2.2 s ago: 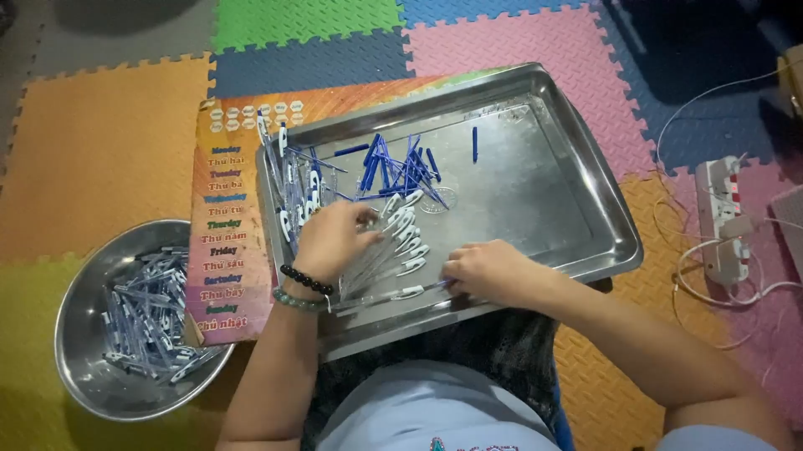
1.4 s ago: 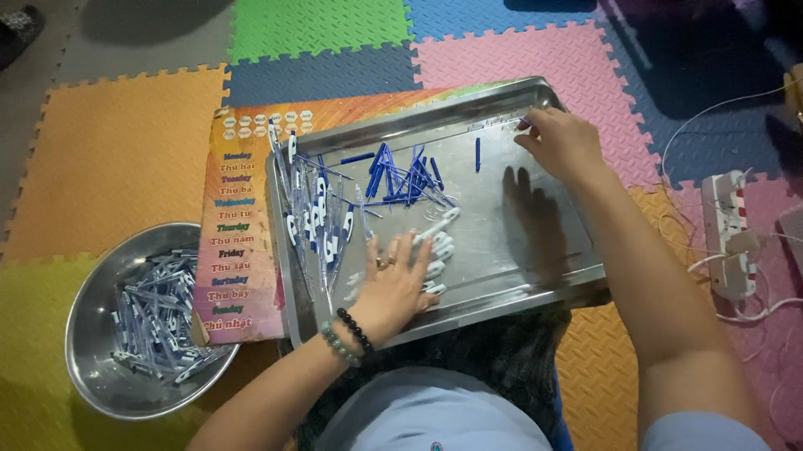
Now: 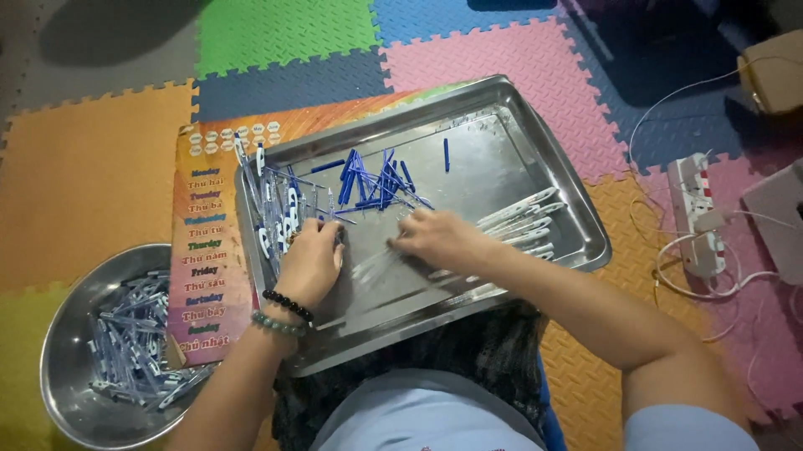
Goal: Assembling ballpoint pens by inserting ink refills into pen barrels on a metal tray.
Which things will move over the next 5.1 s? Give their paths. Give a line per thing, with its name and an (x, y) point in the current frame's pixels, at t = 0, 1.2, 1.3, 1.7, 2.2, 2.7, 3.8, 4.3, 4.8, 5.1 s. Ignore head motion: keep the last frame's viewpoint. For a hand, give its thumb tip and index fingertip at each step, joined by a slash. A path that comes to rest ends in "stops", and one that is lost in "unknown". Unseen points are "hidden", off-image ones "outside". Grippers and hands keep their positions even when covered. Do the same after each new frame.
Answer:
clear pen barrel with white clip: (340, 238) (340, 238) (340, 238) (345, 229) (363, 225) (371, 225) (368, 222) (368, 222) (368, 223) (358, 218)
blue ink refill: hidden (411, 190) (414, 191) (413, 164) (407, 165) (405, 177) (401, 186) (398, 189) (400, 190) (388, 180)
left hand: (340, 247)/(338, 229) (290, 250)/(289, 241) (322, 258)/(317, 257) (320, 251)/(316, 244) (360, 215)/(357, 196) (371, 224)/(363, 193) (372, 224)/(353, 183) (372, 222)/(354, 183) (371, 222)/(354, 189) (363, 217)/(346, 187)
right hand: (411, 245)/(403, 244) (466, 216)/(448, 208) (444, 191)/(421, 193) (415, 139)/(389, 175) (380, 191)/(383, 183) (374, 199)/(380, 192) (370, 203)/(377, 197) (370, 204)/(376, 199) (373, 203)/(372, 190) (408, 190)/(393, 166)

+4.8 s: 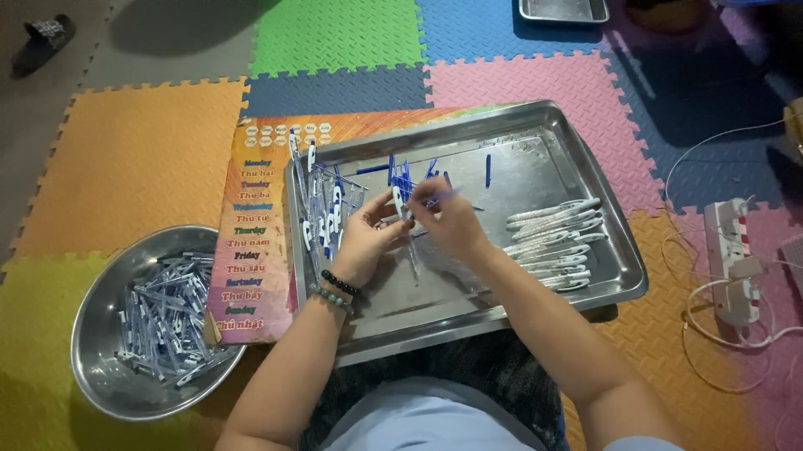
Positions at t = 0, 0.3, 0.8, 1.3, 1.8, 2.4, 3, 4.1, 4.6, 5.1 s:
clear pen barrel with white clip: (404, 224) (395, 219) (403, 228) (414, 238) (415, 238) (413, 249) (402, 241) (389, 240) (405, 267) (411, 273)
blue ink refill: (439, 197) (425, 188) hidden hidden hidden hidden hidden hidden hidden hidden
blue ink refill: hidden hidden hidden hidden hidden hidden hidden (437, 188) (553, 123) (498, 167)
left hand: (409, 223)/(395, 191) (402, 217)/(388, 188) (410, 229)/(400, 199) (420, 241)/(415, 212) (419, 240)/(420, 213) (419, 243)/(419, 214) (411, 229)/(401, 216) (402, 223)/(403, 209) (411, 267)/(414, 252) (416, 278)/(418, 268)
right hand: (413, 205)/(415, 193) (445, 198)/(433, 174) (425, 202)/(427, 199) (421, 195)/(420, 200) (428, 184)/(425, 190) (444, 167)/(441, 163) (413, 203)/(409, 212) (442, 178)/(437, 184) (543, 123)/(540, 126) (501, 168)/(494, 169)

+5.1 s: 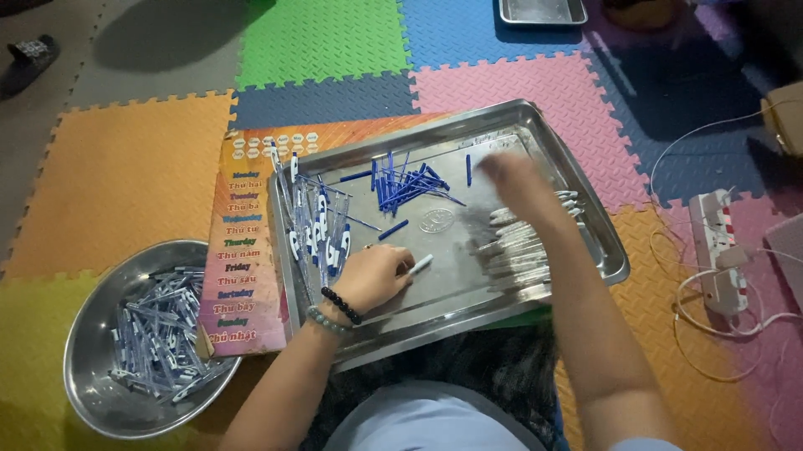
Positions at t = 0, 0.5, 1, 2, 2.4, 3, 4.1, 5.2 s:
clear pen barrel with white clip: (401, 274) (438, 239) (487, 207) (477, 217) stops
blue ink refill: (483, 165) (487, 183) (518, 179) (477, 186) (465, 177) (444, 162) (434, 180) (423, 195)
left hand: (406, 279)/(408, 269) (430, 237)/(438, 237) (468, 211)/(474, 211) (342, 193)/(352, 181) (307, 232)/(308, 225) (347, 240)/(337, 242) (389, 213)/(390, 190) (385, 208)/(384, 187)
right hand: (486, 167)/(480, 168) (491, 196)/(495, 187) (512, 194)/(512, 186) (473, 203)/(469, 192) (502, 161)/(504, 155) (420, 173)/(419, 162) (398, 196)/(402, 188) (393, 213)/(398, 203)

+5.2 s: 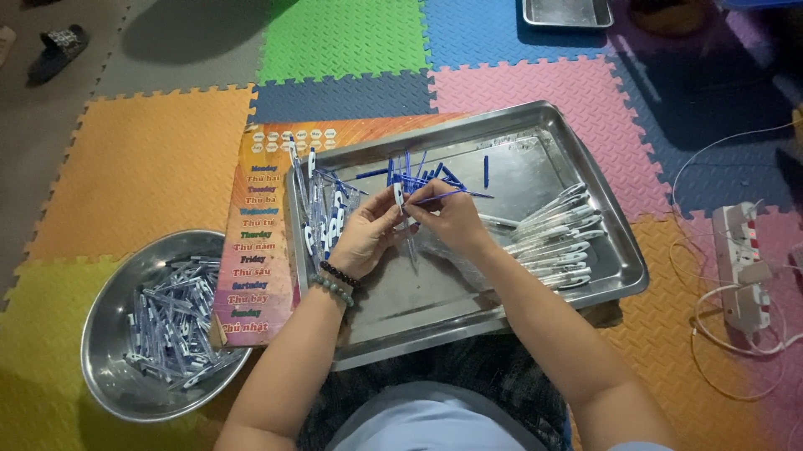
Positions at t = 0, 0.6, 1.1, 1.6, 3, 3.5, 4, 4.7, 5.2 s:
clear pen barrel with white clip: (405, 222) (402, 221) (409, 227) (416, 239) (393, 222) (390, 247) (396, 252) (447, 272) (443, 287)
blue ink refill: (437, 197) (425, 204) (447, 177) hidden hidden hidden hidden hidden hidden
blue ink refill: hidden hidden hidden hidden hidden (439, 191) (427, 187) (552, 145) (562, 143)
left hand: (398, 208)/(398, 187) (398, 206)/(396, 187) (405, 215)/(409, 195) (412, 226)/(418, 205) (396, 210)/(409, 206) (399, 220)/(412, 206) (401, 222)/(411, 201) (459, 274)/(465, 258) (354, 223)/(357, 214)
right hand: (406, 214)/(412, 204) (408, 215)/(405, 211) (430, 205)/(435, 180) (420, 189)/(427, 199) (417, 203)/(408, 207) (461, 173)/(463, 168) (434, 181)/(432, 174) (551, 139)/(543, 144) (563, 137)/(552, 142)

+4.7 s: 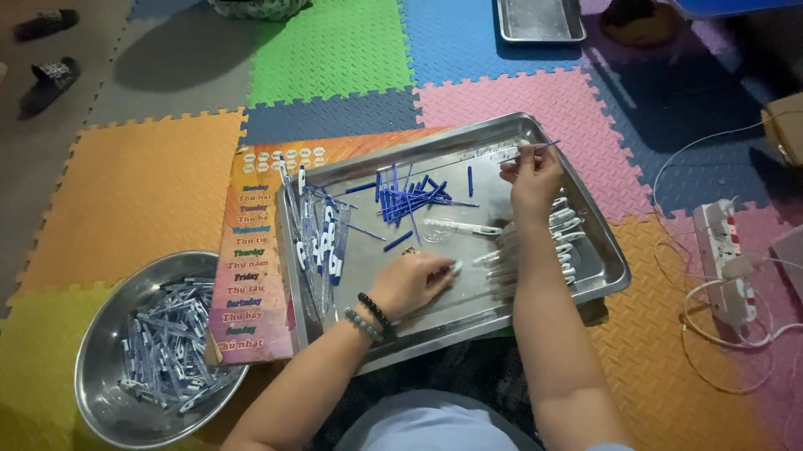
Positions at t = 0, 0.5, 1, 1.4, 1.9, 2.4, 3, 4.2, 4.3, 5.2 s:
clear pen barrel with white clip: (435, 277) (432, 293) stops
clear pen barrel with white clip: hidden hidden hidden hidden (330, 222) (383, 240) (391, 228) stops
blue ink refill: (532, 150) (542, 148) (512, 149) (473, 159) (459, 166) (439, 185) (434, 196) (430, 206) (430, 206) (420, 230)
left hand: (449, 279)/(454, 264) (344, 234)/(347, 225) (346, 233)/(325, 233) (337, 231)/(327, 237) (327, 226)/(326, 226) (386, 228)/(387, 200) (392, 226)/(386, 199) (396, 227)/(389, 202) stops
right hand: (531, 145)/(524, 150) (542, 143)/(532, 147) (495, 151)/(493, 149) (450, 173)/(451, 171) (436, 182)/(437, 180) (408, 199)/(412, 193) (406, 211)/(409, 201) (400, 221)/(407, 211) (399, 222)/(407, 212) (398, 226)/(402, 224)

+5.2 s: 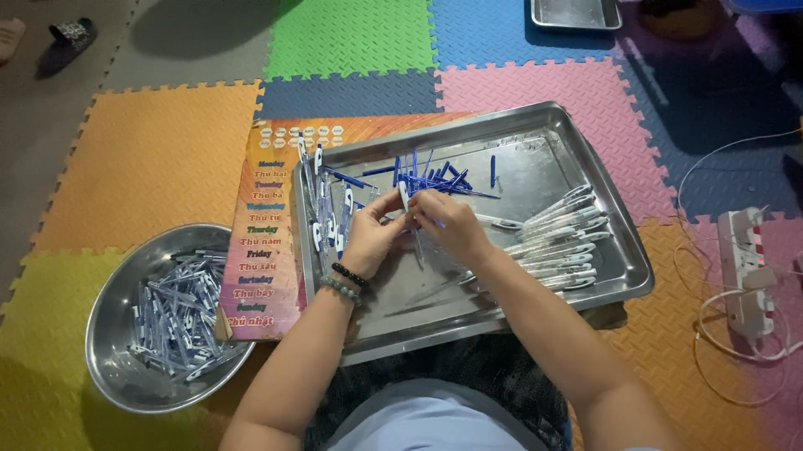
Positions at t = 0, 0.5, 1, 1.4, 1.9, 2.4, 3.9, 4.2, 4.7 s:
clear pen barrel with white clip: (410, 219) (418, 231) (417, 234) (417, 241) (409, 234) (398, 225) (434, 269) (443, 279) (431, 281)
blue ink refill: (437, 219) (458, 168) (467, 172) (495, 159) hidden hidden (575, 139) (583, 139) (504, 154)
blue ink refill: hidden hidden hidden hidden hidden hidden (554, 149) (573, 148) (497, 162)
left hand: (414, 213)/(405, 189) (422, 226)/(423, 200) (424, 234)/(426, 208) (424, 238)/(427, 211) (421, 218)/(418, 194) (403, 209)/(417, 198) (443, 275)/(443, 266) (444, 286)/(444, 272) (368, 202)/(371, 194)
right hand: (414, 215)/(419, 212) (430, 184)/(432, 189) (436, 187)/(434, 191) (468, 162)/(459, 162) (431, 188)/(427, 192) (423, 192)/(420, 210) (548, 138)/(543, 152) (560, 143)/(555, 147) (497, 187)/(503, 183)

